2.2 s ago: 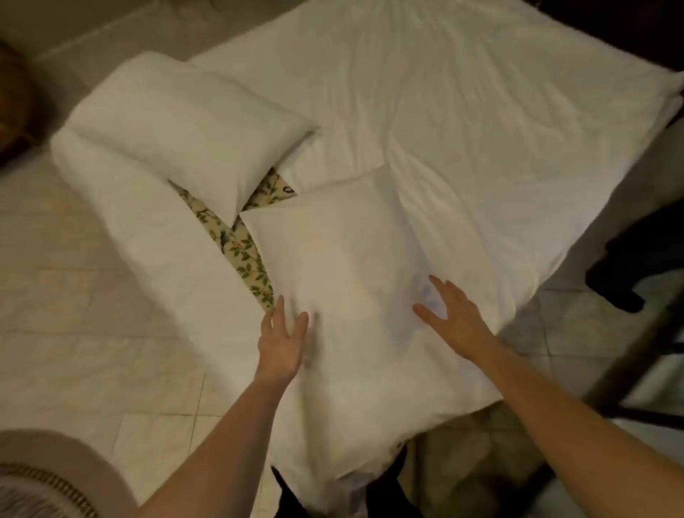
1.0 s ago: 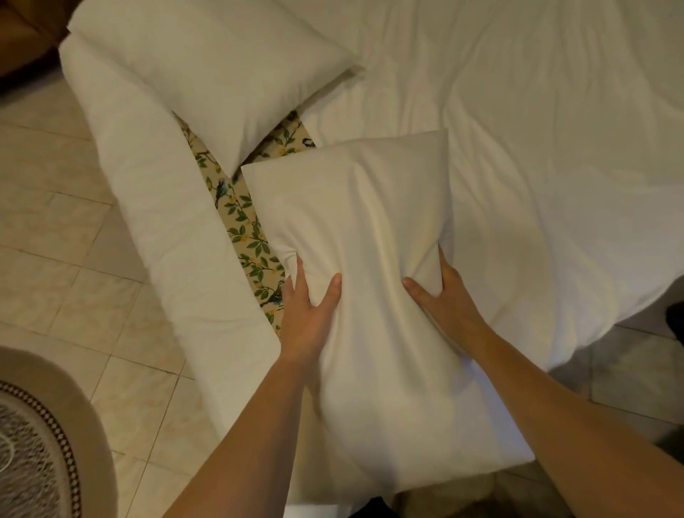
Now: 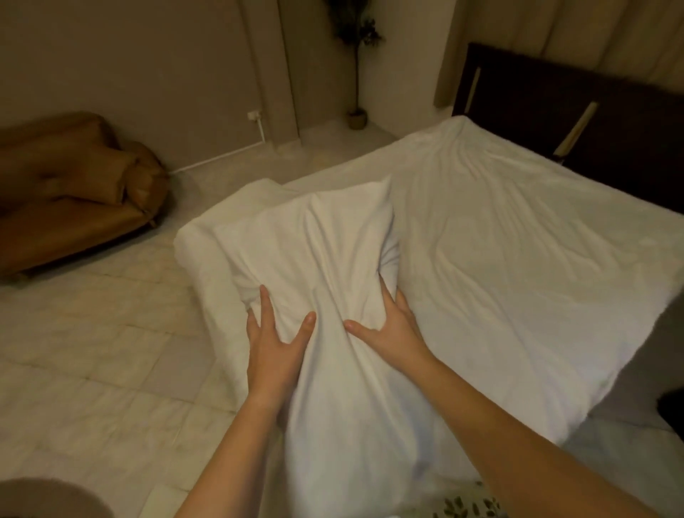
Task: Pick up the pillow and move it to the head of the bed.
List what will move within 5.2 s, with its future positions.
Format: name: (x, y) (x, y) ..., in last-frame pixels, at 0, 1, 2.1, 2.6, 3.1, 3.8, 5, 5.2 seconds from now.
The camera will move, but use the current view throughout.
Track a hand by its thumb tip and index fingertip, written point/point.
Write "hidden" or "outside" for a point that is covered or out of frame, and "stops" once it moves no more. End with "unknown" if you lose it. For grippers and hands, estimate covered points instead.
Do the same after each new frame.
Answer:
white pillow: (337, 336) (33, 287) (22, 122) (91, 110) (148, 76) (230, 57) (363, 46) (379, 45)
left hand: (314, 313)/(262, 283) outside (9, 96)/outside (83, 86)/(80, 73) (147, 54)/(154, 44) (234, 35)/(246, 27) (373, 22)/(391, 19) (392, 21)/(411, 18)
right hand: (342, 321)/(379, 267) (27, 258)/(89, 212) (30, 105)/(68, 87) (97, 94)/(129, 85) (156, 59)/(183, 53) (239, 43)/(259, 44) (373, 31)/(386, 34) (390, 28)/(402, 30)

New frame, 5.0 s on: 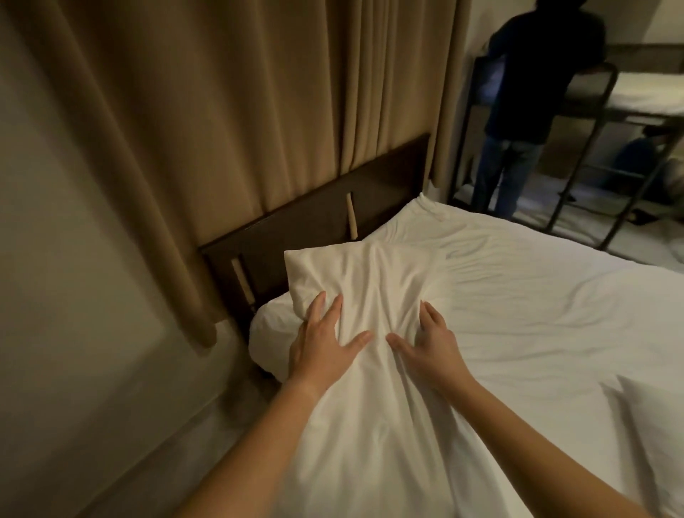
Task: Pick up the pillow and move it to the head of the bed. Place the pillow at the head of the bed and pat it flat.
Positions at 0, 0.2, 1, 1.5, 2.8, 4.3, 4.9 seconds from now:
white pillow: (376, 379) (375, 350) (380, 281) (393, 267) (440, 224) (424, 238) (421, 244)
left hand: (370, 328)/(338, 294) (364, 289)/(342, 260) (366, 219)/(360, 205) (384, 213)/(377, 200) (444, 176)/(438, 167) (426, 195)/(428, 190) (417, 201)/(418, 196)
right hand: (389, 333)/(421, 301) (381, 296)/(412, 270) (379, 227)/(407, 218) (393, 215)/(417, 210) (452, 180)/(473, 177) (433, 194)/(441, 191) (445, 205)/(454, 204)

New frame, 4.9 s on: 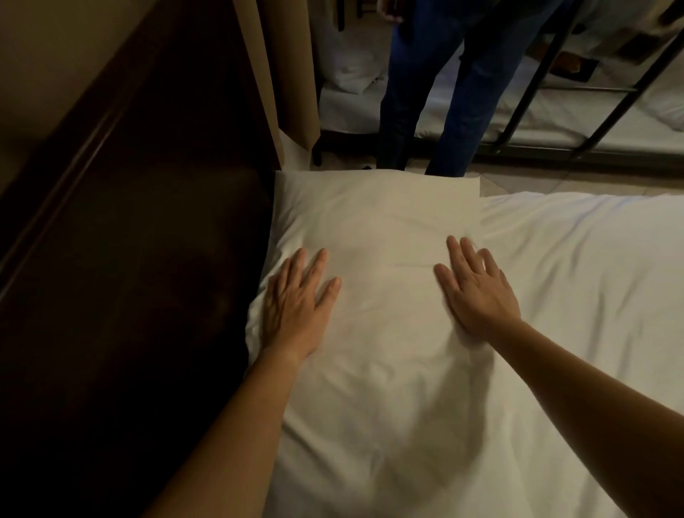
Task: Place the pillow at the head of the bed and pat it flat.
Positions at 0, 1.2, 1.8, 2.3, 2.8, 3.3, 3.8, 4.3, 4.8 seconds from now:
left hand: (334, 282)/(320, 248) (331, 247)/(316, 219) (349, 379)/(334, 334) (320, 398)/(296, 351) (337, 436)/(318, 385) (319, 453)/(303, 403) (338, 351)/(323, 305) (330, 331)/(319, 292) (345, 256)/(333, 222)
right hand: (442, 265)/(454, 237) (440, 253)/(473, 230) (408, 382)/(425, 338) (478, 408)/(506, 373) (411, 444)/(437, 392) (435, 459)/(456, 406) (423, 368)/(440, 320) (403, 338)/(420, 298) (403, 273)/(416, 235)

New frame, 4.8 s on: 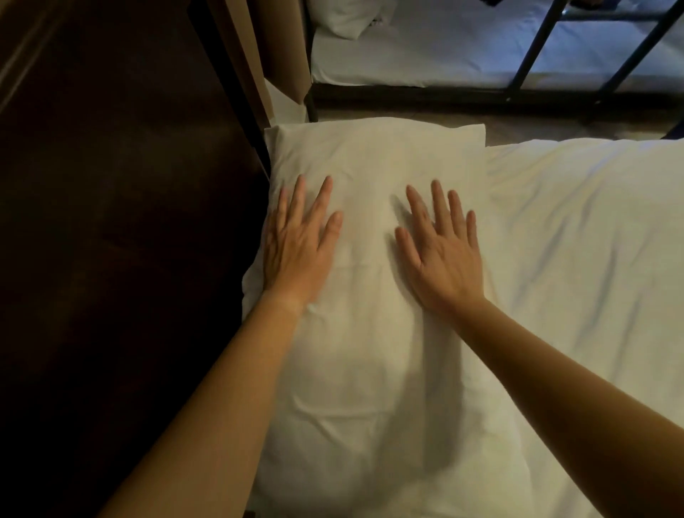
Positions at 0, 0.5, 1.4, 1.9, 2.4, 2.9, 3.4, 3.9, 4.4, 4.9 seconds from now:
left hand: (336, 212)/(324, 176) (338, 223)/(328, 190) (325, 355)/(301, 312) (321, 359)/(295, 312) (508, 417)/(461, 335) outside unknown
right hand: (400, 229)/(414, 187) (403, 219)/(416, 186) (394, 358)/(424, 312) (464, 387)/(488, 337) outside unknown

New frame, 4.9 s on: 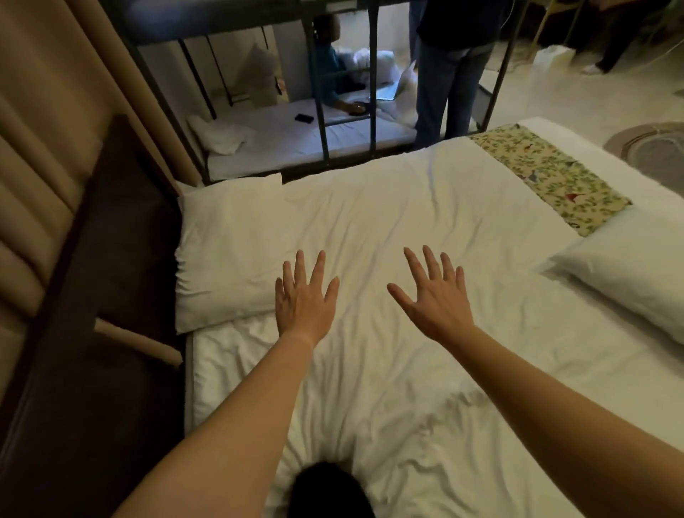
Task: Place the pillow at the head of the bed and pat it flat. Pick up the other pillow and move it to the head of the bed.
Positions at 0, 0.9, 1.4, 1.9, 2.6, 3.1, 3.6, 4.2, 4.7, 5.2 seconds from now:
left hand: (334, 279)/(318, 252) (415, 433)/(372, 377) outside/(410, 488) outside outside outside outside outside outside outside
right hand: (391, 283)/(410, 247) (528, 425)/(530, 345) outside/(628, 452) outside outside outside outside outside outside outside

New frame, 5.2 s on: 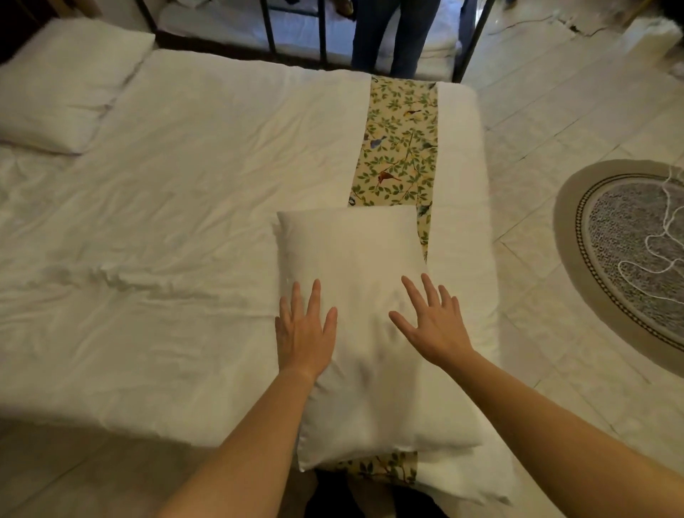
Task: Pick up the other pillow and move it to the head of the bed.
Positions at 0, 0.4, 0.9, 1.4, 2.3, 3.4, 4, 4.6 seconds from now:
white pillow: (369, 336) (369, 336) (369, 336) (366, 324) (383, 310) (199, 383) (13, 425) outside
left hand: (332, 308)/(314, 279) (337, 305)/(321, 284) (336, 299)/(315, 280) (340, 295)/(315, 278) (381, 280)/(351, 255) (125, 371)/(58, 337) outside outside
right hand: (393, 310)/(407, 276) (399, 293)/(409, 267) (399, 290)/(412, 265) (394, 286)/(409, 263) (395, 282)/(414, 247) (157, 366)/(209, 276) outside outside

